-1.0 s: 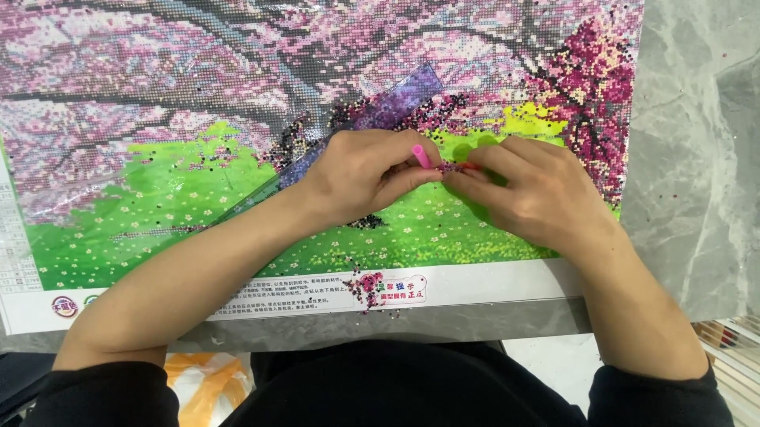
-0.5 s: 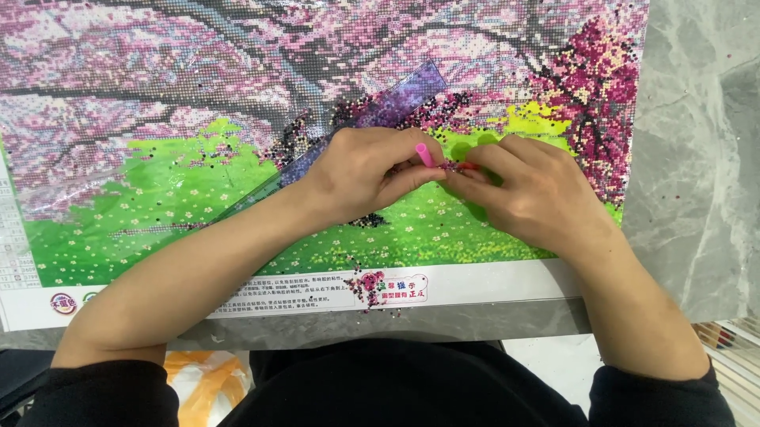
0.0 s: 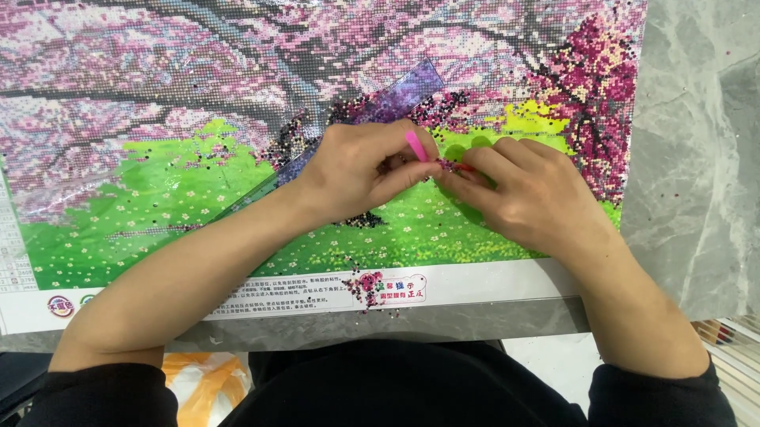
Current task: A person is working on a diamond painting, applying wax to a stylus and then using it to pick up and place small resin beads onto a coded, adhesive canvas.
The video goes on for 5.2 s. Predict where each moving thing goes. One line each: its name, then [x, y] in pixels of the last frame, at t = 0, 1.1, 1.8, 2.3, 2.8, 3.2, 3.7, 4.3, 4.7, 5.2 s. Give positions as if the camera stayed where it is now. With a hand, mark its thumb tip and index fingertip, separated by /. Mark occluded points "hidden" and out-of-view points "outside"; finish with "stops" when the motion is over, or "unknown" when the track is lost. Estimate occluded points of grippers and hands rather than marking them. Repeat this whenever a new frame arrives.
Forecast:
pink diamond painting stylus: [419, 149] [404, 125] [398, 124] [405, 154] [444, 208] [445, 213] [409, 187] [376, 229] [378, 236] [376, 223]
small red wax piece: [464, 168] [471, 166] [482, 161] [482, 181] [480, 209] [485, 312] hidden hidden hidden hidden
left hand: [438, 172]/[428, 164] [429, 145]/[422, 135] [423, 144]/[419, 133] [429, 177]/[427, 173] [451, 231]/[452, 218] [454, 232]/[449, 224] [429, 211]/[436, 201] [395, 258]/[409, 234] [397, 265]/[409, 241] [394, 249]/[405, 229]
right hand: [456, 180]/[442, 172] [471, 167]/[440, 169] [476, 169]/[442, 170] [475, 196]/[459, 194] [487, 218]/[453, 226] [498, 324]/[471, 361] outside outside outside outside

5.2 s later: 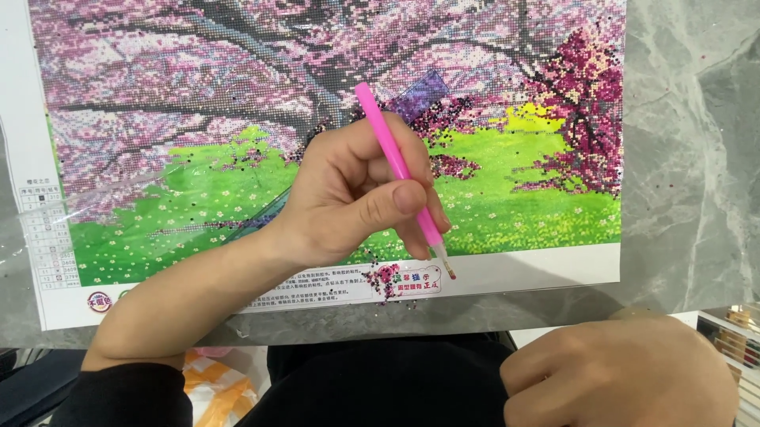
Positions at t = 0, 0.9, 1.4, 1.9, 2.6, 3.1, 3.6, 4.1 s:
pink diamond painting stylus: [404, 178] [444, 63] [435, 63] [442, 71] [447, 79] stops
small red wax piece: hidden [529, 120] hidden hidden [530, 98] [501, 119] [494, 123] [493, 123]
left hand: [420, 197]/[427, 184] [470, 74]/[469, 77] [459, 80]/[453, 75] [461, 89]/[453, 82] [465, 100]/[459, 92] stops
right hand: outside [547, 137]/[517, 129] [534, 98]/[526, 93] [533, 96]/[525, 101] [539, 97]/[513, 107] [468, 129]/[469, 121] [472, 130]/[467, 127] [469, 133]/[464, 125]

